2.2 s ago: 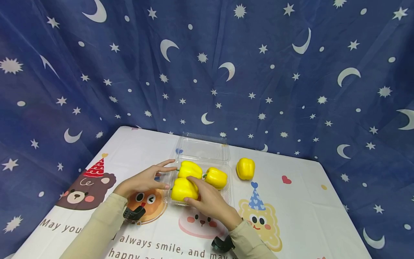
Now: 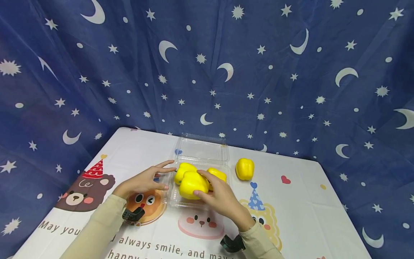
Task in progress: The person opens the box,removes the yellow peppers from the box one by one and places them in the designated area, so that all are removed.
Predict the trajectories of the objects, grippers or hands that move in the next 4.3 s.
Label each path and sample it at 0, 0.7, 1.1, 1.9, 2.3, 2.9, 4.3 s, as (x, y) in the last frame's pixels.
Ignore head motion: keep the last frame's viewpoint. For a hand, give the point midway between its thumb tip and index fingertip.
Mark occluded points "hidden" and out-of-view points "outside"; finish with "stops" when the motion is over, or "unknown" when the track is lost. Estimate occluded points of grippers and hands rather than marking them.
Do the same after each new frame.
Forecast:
yellow bell pepper: (193, 186) (206, 184) (214, 181) (233, 176) (243, 172) (255, 169) (266, 171)
right hand: (195, 181) (208, 180) (216, 178) (236, 172) (247, 169) (257, 167) (272, 169)

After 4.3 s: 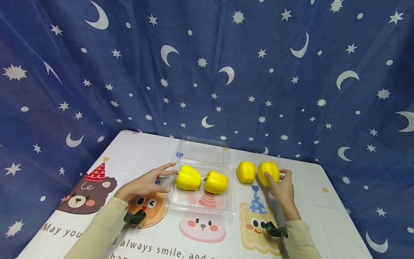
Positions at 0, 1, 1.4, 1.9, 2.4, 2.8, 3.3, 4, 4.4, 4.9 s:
right hand: (274, 171) (269, 172) (270, 172) (275, 169) (273, 166) (265, 166) (245, 171) (224, 174) (216, 176) (213, 178)

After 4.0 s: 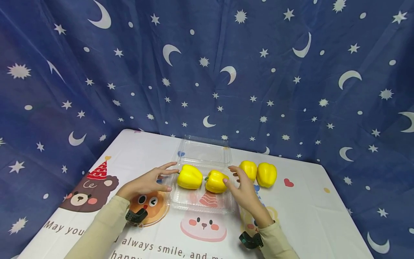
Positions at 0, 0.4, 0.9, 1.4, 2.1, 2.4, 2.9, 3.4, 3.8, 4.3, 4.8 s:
yellow bell pepper: (217, 182) (217, 182) (216, 182) (216, 182) (218, 179) (219, 178) (223, 176) (228, 176) (233, 176) (243, 176) (254, 177)
right hand: (225, 173) (218, 175) (215, 177) (214, 180) (215, 177) (216, 175) (220, 173) (227, 172) (232, 172) (241, 173) (253, 173)

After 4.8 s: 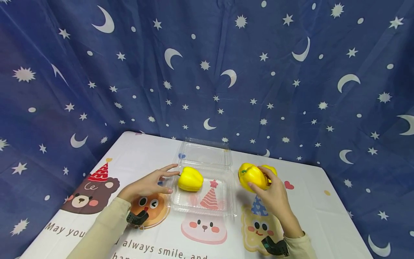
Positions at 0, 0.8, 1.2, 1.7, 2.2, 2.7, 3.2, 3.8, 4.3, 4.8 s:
yellow bell pepper: (254, 178) (269, 179) (276, 179) (283, 179) (287, 179) stops
right hand: (253, 175) (268, 173) (274, 172) (283, 172) (288, 173) (293, 173) (295, 174) (296, 177) (294, 178) (292, 178)

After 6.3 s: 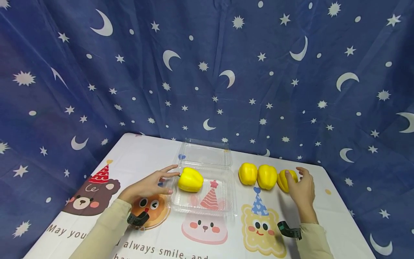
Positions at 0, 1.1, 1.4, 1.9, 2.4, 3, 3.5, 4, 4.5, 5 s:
right hand: (292, 170) (264, 174) (254, 175) (235, 179) (220, 179) (205, 179) (195, 178) (190, 178) (192, 177) (194, 177)

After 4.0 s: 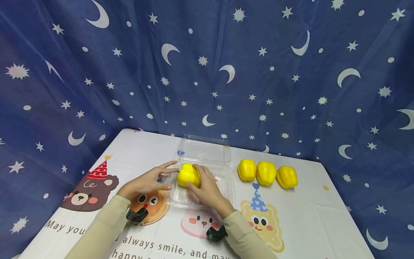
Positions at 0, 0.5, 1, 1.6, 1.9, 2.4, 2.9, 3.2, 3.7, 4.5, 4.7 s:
yellow bell pepper: (190, 176) (190, 176) (192, 176) (196, 174) (200, 171) (207, 169) (213, 168) (216, 168) (222, 168) (236, 166) (239, 165)
right hand: (189, 174) (191, 174) (193, 174) (198, 172) (202, 171) (209, 169) (215, 169) (218, 168) (224, 168) (239, 166) (242, 166)

